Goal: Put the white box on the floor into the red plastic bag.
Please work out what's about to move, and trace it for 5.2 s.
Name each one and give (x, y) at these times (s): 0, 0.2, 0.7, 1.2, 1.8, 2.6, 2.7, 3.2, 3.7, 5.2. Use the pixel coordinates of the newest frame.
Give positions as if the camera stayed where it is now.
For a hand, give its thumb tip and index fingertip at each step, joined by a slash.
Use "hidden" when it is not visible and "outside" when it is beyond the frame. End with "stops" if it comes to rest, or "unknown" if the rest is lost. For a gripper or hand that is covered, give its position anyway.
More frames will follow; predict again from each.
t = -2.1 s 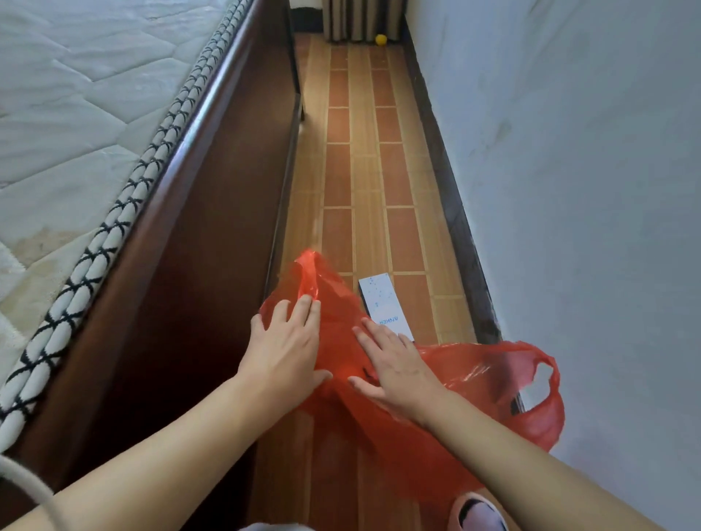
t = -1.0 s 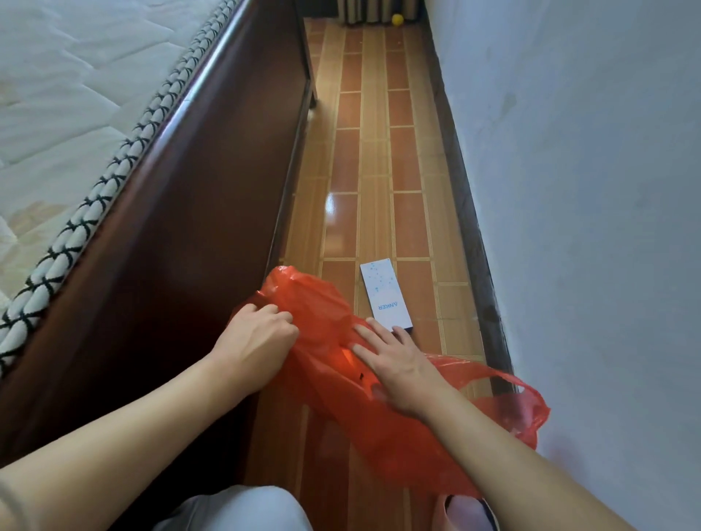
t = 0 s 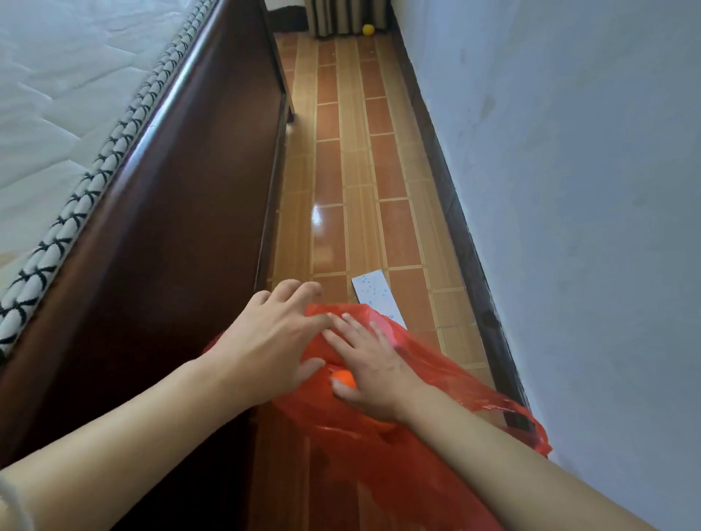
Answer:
red plastic bag: (378, 411) (378, 415) (369, 407) (364, 399) (368, 420) (360, 414) (361, 412) (370, 412) (366, 410) (356, 409)
white box: (378, 298) (378, 298) (378, 298) (378, 298) (378, 298) (378, 298) (378, 298) (370, 296) (373, 276) (343, 348)
left hand: (328, 360)/(335, 325) (316, 371)/(343, 319) (281, 346)/(295, 346) (291, 350)/(300, 343) (304, 370)/(324, 354) (286, 355)/(304, 347) (286, 355)/(303, 347) (288, 354)/(309, 343) (292, 347)/(312, 335) (295, 333)/(317, 318)
right hand: (331, 376)/(323, 326) (348, 371)/(344, 328) (434, 389)/(399, 352) (394, 387)/(371, 343) (318, 511)/(318, 466) (410, 374)/(397, 361) (408, 387)/(394, 371) (371, 317)/(386, 288) (381, 313)/(402, 281) (389, 380)/(380, 329)

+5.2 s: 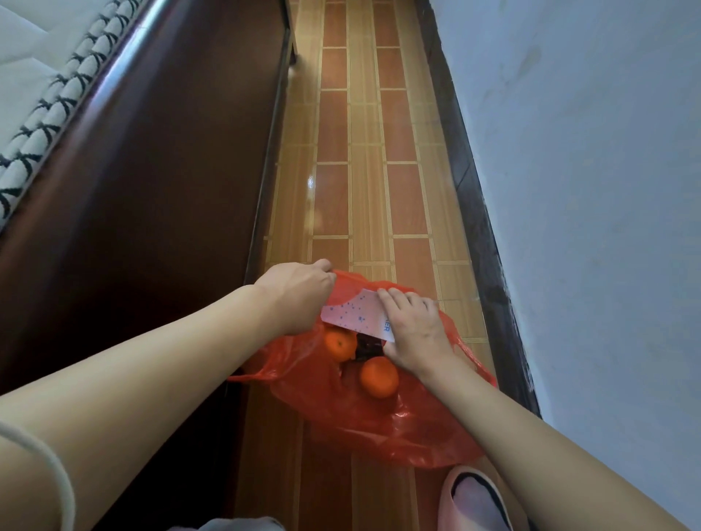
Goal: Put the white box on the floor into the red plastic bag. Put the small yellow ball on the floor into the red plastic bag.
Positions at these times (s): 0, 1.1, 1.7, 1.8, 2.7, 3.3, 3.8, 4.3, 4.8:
red plastic bag: (361, 378) (372, 378) (391, 360) (394, 381) hidden hidden hidden hidden hidden
white box: (359, 314) (384, 349) stops
left hand: (300, 295)/(324, 281) (309, 296)/(339, 283) (271, 297)/(292, 292) (250, 297)/(277, 290) unknown
right hand: (393, 350)/(387, 298) (438, 368)/(439, 345) (498, 324)/(480, 307) (537, 322)/(509, 306) unknown

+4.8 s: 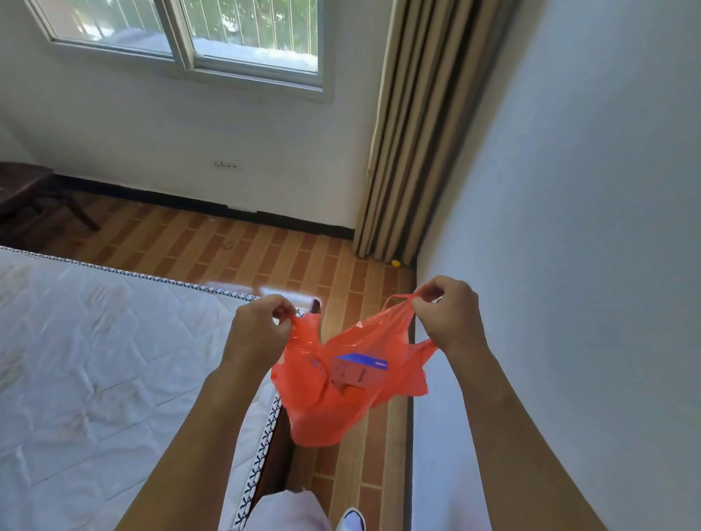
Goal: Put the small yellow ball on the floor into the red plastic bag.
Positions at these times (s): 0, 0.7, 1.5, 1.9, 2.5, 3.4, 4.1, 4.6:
red plastic bag: (345, 374) (347, 255) (368, 195) (387, 177) (371, 170) (354, 218) (343, 250) (328, 255)
left hand: (284, 322)/(294, 316) (310, 219)/(316, 220) (346, 185)/(340, 174) (344, 165)/(349, 163) (334, 159)/(336, 160) (325, 215)/(326, 216) (317, 243)/(317, 243) (298, 266)/(296, 253)
right hand: (416, 298)/(414, 296) (408, 212)/(403, 211) (413, 159)/(409, 156) (424, 151)/(421, 147) (409, 155)/(407, 153) (380, 213)/(378, 210) (360, 236)/(359, 235) (340, 246)/(335, 236)

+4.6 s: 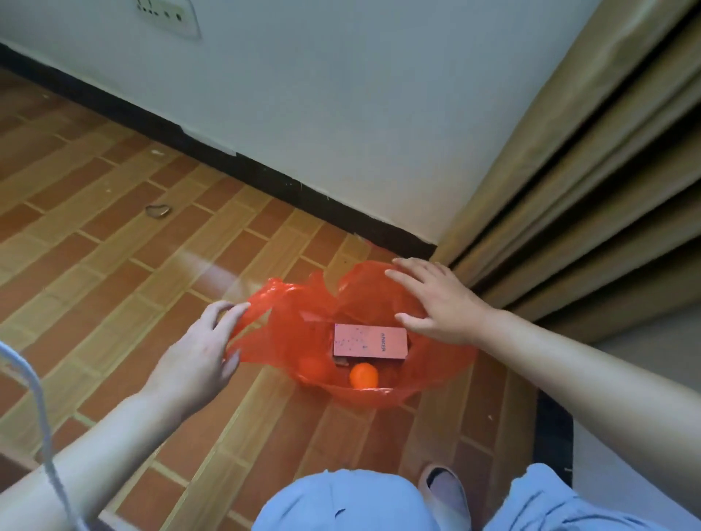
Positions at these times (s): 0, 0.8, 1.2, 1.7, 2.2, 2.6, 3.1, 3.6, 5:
red plastic bag: (350, 334) (323, 336) (350, 323) (354, 340) (351, 343) (353, 348) (353, 352) (351, 344) (365, 346)
left hand: (241, 350)/(246, 303) (234, 351)/(244, 310) (292, 328)/(305, 281) (327, 345)/(333, 291) (325, 351)/(323, 302) (333, 357)/(335, 309) (337, 366)/(332, 323) (339, 372)/(335, 341) (346, 373)/(343, 350)
right hand: (397, 315)/(389, 271) (380, 337)/(388, 290) (355, 354)/(347, 312) (377, 422)/(363, 382) (351, 339)/(340, 302) (395, 356)/(389, 318) (416, 364)/(413, 326) (371, 412)/(349, 372) (396, 397)/(381, 362)

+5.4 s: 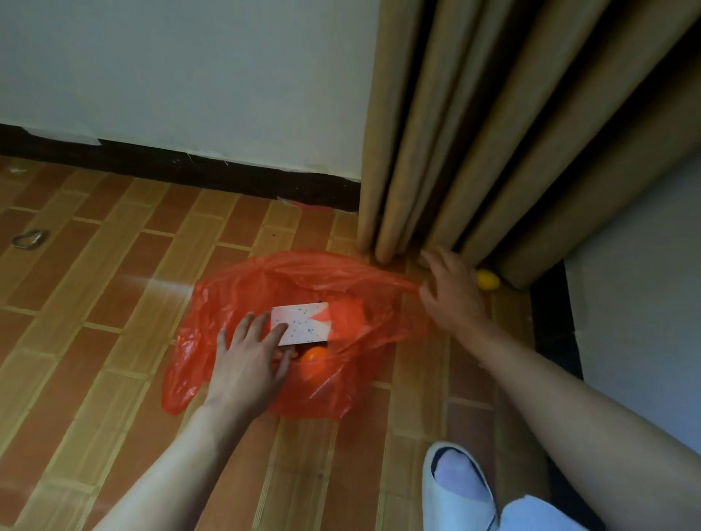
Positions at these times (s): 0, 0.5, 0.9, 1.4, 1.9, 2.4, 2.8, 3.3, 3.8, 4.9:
small yellow ball: (486, 280) (479, 278) (473, 295) (448, 295) (318, 296) (263, 327) (196, 325) stops
left hand: (290, 349)/(282, 324) (303, 350)/(295, 324) (304, 351)/(295, 327) (293, 348)/(284, 324) (237, 334)/(229, 309) (217, 342)/(158, 311) (215, 345)/(190, 322) (227, 342)/(165, 315) (217, 345)/(210, 323) unknown
right hand: (424, 285)/(425, 253) (464, 305)/(476, 265) (466, 311)/(467, 284) (443, 307)/(439, 280) (333, 312)/(319, 280) (301, 339)/(277, 313) (300, 337)/(282, 312) (347, 303)/(355, 258) (366, 300)/(362, 280) unknown

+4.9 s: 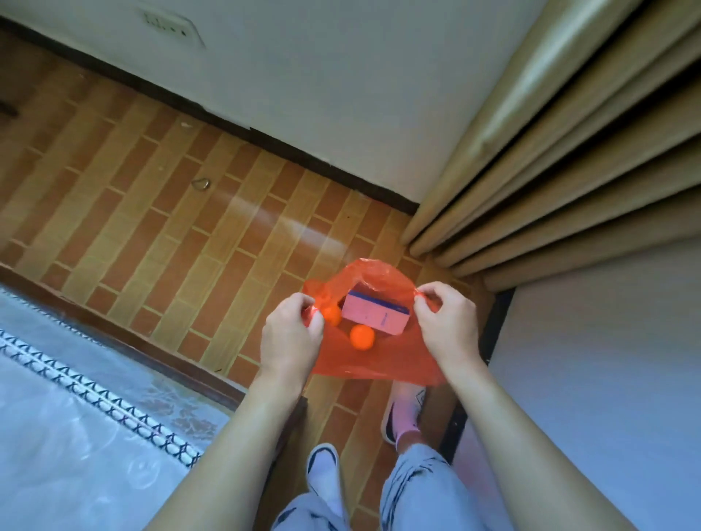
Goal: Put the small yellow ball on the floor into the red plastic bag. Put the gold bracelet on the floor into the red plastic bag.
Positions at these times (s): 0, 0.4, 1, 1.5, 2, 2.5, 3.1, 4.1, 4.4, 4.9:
red plastic bag: (367, 325) (390, 391) hidden hidden hidden outside outside outside outside outside
left hand: (315, 312)/(316, 311) (276, 295)/(269, 297) unknown
right hand: (421, 297)/(416, 295) (484, 275)/(476, 272) unknown

